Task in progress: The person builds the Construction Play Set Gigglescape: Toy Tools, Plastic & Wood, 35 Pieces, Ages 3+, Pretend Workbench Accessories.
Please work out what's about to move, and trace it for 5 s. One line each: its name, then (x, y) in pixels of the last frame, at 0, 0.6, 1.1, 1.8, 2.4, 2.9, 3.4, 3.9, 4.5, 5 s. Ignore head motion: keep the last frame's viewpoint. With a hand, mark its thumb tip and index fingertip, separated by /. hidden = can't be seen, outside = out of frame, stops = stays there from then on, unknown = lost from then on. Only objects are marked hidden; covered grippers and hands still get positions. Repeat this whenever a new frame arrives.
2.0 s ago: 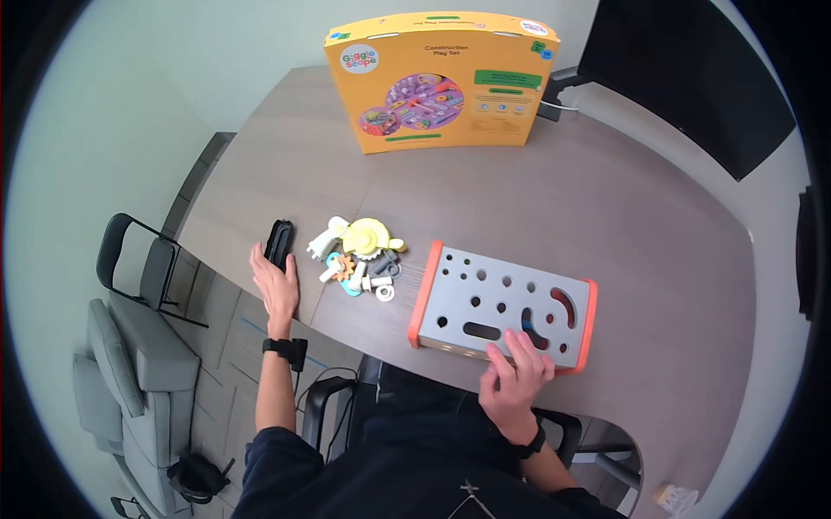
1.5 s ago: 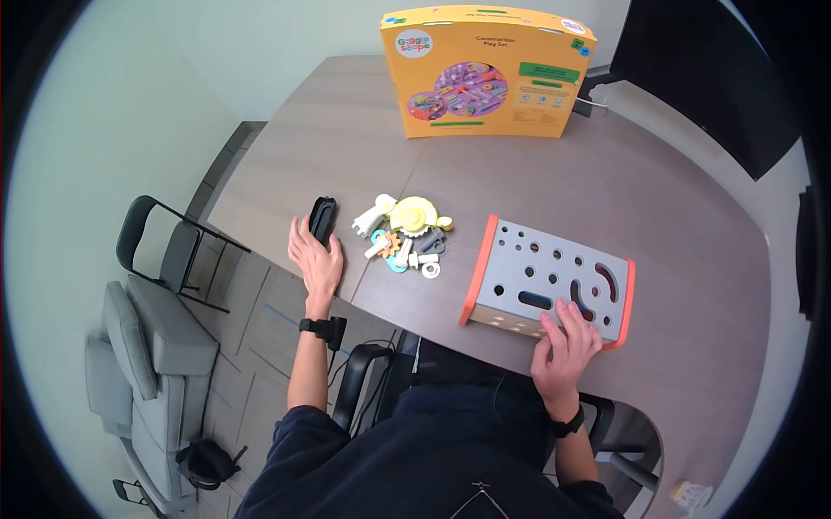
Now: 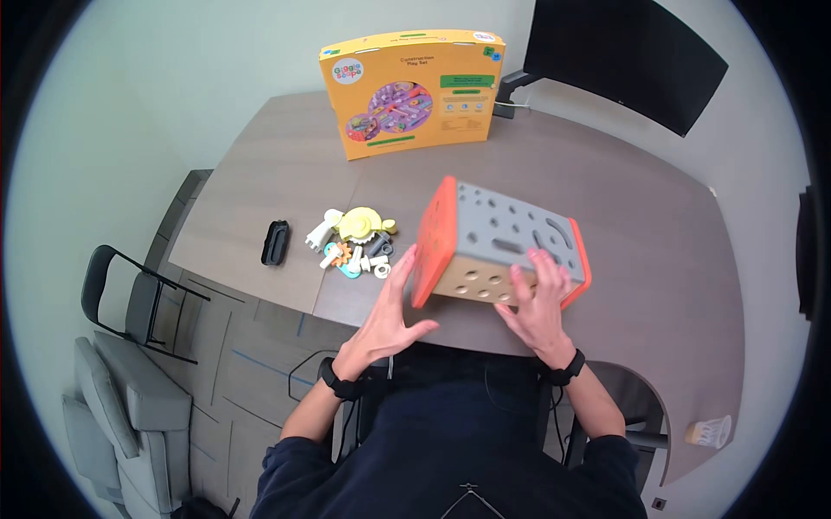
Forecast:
wooden toy toolbox with orange ends: (500, 249) (478, 273) (493, 284) (503, 287) (509, 276) stops
white toy bolt: (377, 261) (377, 261) (377, 261) (377, 261) (377, 261) (377, 261) (400, 263) (400, 263) (439, 277) (417, 288)
white toy nut: (382, 271) (382, 271) (382, 271) (382, 271) (382, 271) (382, 271) (395, 274) (394, 277) (451, 296) (474, 301)
left hand: (438, 319)/(413, 249) (393, 267)/(379, 245) (410, 244)/(409, 233) (440, 264)/(429, 248) (352, 268)/(352, 254) (372, 272)/(372, 260) (388, 279)/(388, 267) (393, 281)/(388, 269) (442, 302)/(428, 281) (415, 306)/(411, 284)
right hand: (498, 302)/(511, 265) (500, 333)/(517, 256) (547, 344)/(597, 270) (589, 277)/(558, 272) (640, 289)/(635, 262) (556, 325)/(558, 308) (537, 324)/(533, 311) (515, 323)/(510, 313) (449, 318)/(462, 289) (477, 310)/(478, 299)

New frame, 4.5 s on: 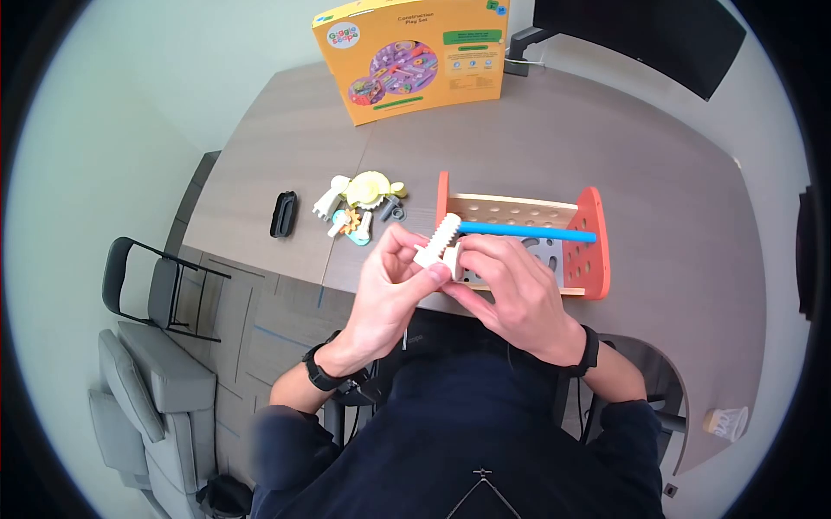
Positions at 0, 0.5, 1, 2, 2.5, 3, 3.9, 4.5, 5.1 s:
wooden toy toolbox with orange ends: (526, 239) (526, 239) (526, 239) (526, 239) (526, 239) (526, 239) (526, 239) (526, 239) (520, 256)
white toy bolt: (439, 240) (419, 251) (417, 264) (431, 280) (438, 281) stops
white toy nut: (452, 261) (481, 265) (464, 266) (469, 277) hidden hidden hidden hidden hidden
left hand: (440, 268)/(425, 244) (414, 273)/(410, 249) (408, 273)/(415, 259) (421, 287)/(428, 271) (427, 279)/(433, 278) (428, 285)/(430, 272) (428, 274)/(430, 295) (429, 287)/(430, 283) (426, 283)/(431, 282)
right hand: (450, 286)/(460, 253) (482, 277)/(483, 264) (474, 262)/(456, 259) (471, 279)/(469, 266) (465, 282)/(461, 264) (460, 280)/(457, 262) (464, 279)/(460, 269) (460, 306)/(467, 287) (476, 307)/(470, 285)

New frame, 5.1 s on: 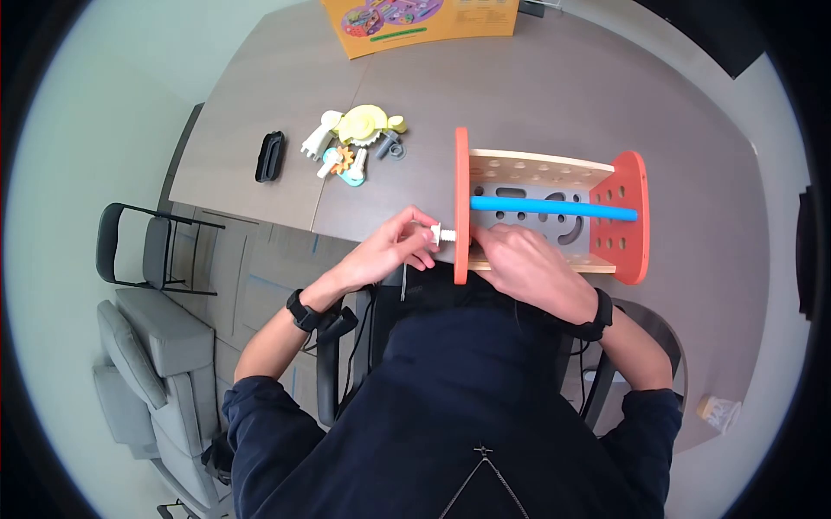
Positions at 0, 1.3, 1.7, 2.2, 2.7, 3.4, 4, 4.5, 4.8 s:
left hand: (430, 234)/(435, 231) (431, 230)/(434, 245) (431, 235)/(433, 242) (433, 226)/(429, 249) (436, 229)/(433, 243) (436, 223)/(435, 241) (438, 227)/(438, 239) (438, 230)/(436, 242) (441, 234)/(441, 235)

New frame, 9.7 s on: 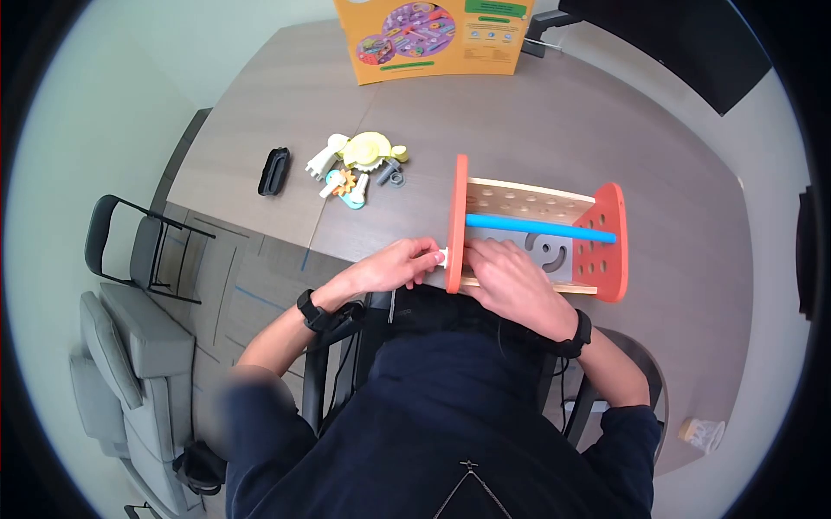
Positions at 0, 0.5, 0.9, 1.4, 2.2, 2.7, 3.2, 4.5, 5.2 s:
wooden toy toolbox with orange ends: (538, 232) (537, 238) (538, 235) (537, 238) (541, 214) (525, 189) (518, 192) stops
white toy bolt: (443, 257) (442, 259) hidden hidden (469, 149) (432, 148) stops
left hand: (441, 254)/(436, 268) (471, 237)/(441, 183) (469, 252)/(455, 183) (465, 251)/(455, 182) (472, 282)/(515, 232) (448, 266)/(437, 203) (427, 257)/(428, 201) (332, 187)/(336, 167) (318, 200)/(321, 171)
right hand: (469, 287)/(465, 254) (464, 289)/(465, 259) (471, 287)/(472, 259) (642, 234)/(619, 233) (646, 222)/(624, 204) (602, 230)/(603, 206) (586, 242)/(592, 221) (604, 269)/(617, 242) (582, 273)/(590, 248)

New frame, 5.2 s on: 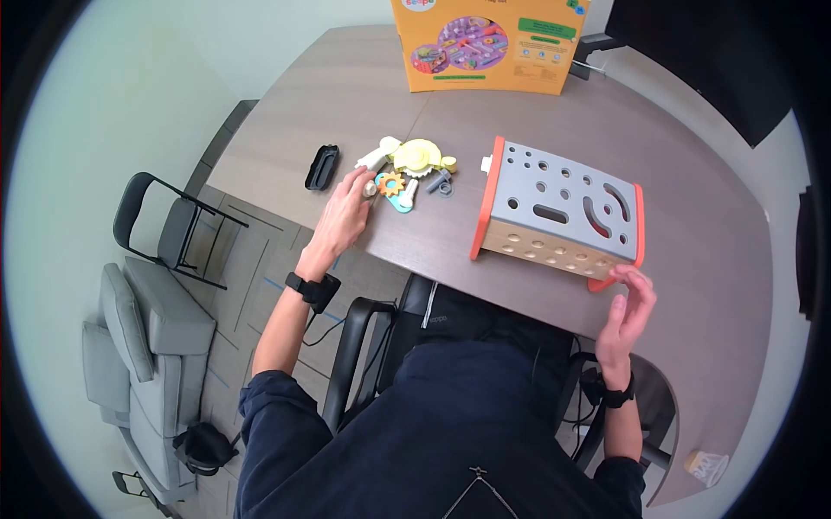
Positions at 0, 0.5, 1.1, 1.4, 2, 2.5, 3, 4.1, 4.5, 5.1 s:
orange toy gear: (392, 184) (391, 184) (382, 178) (347, 172) (455, 255) (530, 285) (530, 273) (537, 249) stops
white toy bolt: (408, 193) (408, 193) (412, 188) (412, 191) (474, 272) (529, 278) (535, 264) (538, 256) stops
left hand: (366, 201)/(373, 172) (381, 201)/(388, 180) (373, 198)/(375, 184) (346, 188)/(346, 179) (441, 261)/(442, 242) (512, 293)/(524, 269) (518, 286)/(534, 232) (532, 262)/(533, 218) (535, 259)/(530, 218) (536, 250)/(546, 197)
right hand: (617, 296)/(627, 272) (455, 296)/(450, 282) (413, 213)/(409, 188) (412, 213)/(407, 198) (487, 288)/(480, 269) (533, 298)/(544, 271) (531, 286)/(539, 268) (540, 266)/(548, 249) (541, 263)/(549, 248) (547, 270)/(565, 248)

